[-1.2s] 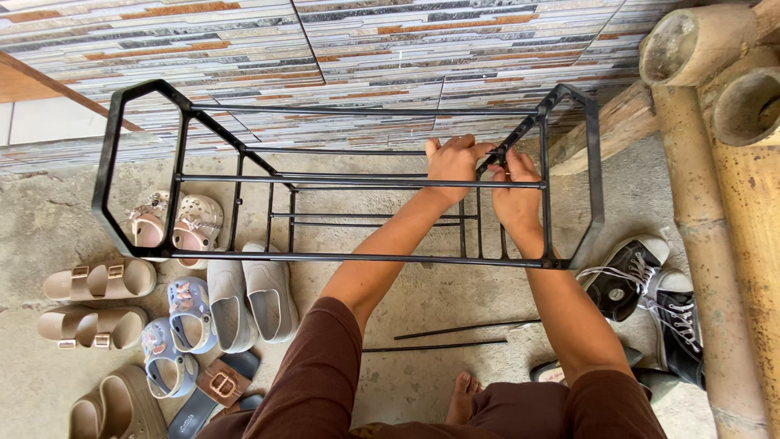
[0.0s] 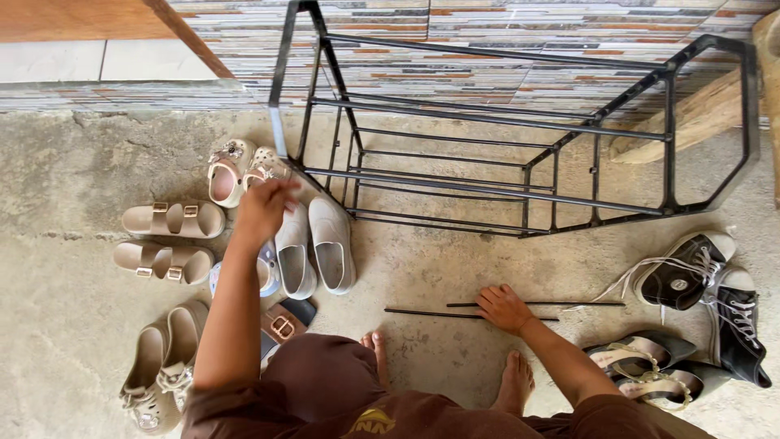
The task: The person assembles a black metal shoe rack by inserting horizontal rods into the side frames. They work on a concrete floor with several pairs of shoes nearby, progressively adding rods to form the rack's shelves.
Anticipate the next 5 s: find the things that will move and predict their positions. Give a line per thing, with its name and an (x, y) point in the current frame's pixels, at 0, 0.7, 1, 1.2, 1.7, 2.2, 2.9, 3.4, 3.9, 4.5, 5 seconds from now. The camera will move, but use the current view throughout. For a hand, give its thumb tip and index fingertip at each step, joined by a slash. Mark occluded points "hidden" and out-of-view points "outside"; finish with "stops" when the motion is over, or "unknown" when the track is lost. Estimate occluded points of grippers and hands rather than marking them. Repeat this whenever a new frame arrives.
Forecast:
black metal shoe rack: (481, 152) (487, 150) (492, 149) (493, 147) (490, 145) (492, 148) (472, 151) (447, 152) (433, 160) stops
thin black metal rod: (536, 304) (507, 224) (469, 186) (455, 179) (479, 165) (468, 158) (445, 168) (434, 170) (448, 167) (453, 165) (456, 164)
left hand: (283, 192)/(296, 188) (334, 141)/(339, 140) (335, 144)/(342, 146) (334, 143)/(342, 146) (333, 142)/(344, 145) (333, 144)/(346, 145) (360, 263)/(368, 268) (523, 197)/(515, 187) (539, 176)/(542, 174) (543, 175)/(546, 173) (546, 176)/(550, 174)
right hand: (479, 309)/(479, 299) (402, 189)/(396, 175) (370, 160)/(369, 152) (366, 159)/(365, 150) (366, 157)/(367, 147) (363, 151)/(371, 154) (526, 293)/(538, 291) (575, 188)/(597, 155) (579, 193)/(591, 163) (581, 188)/(590, 162) (582, 187)/(591, 162)

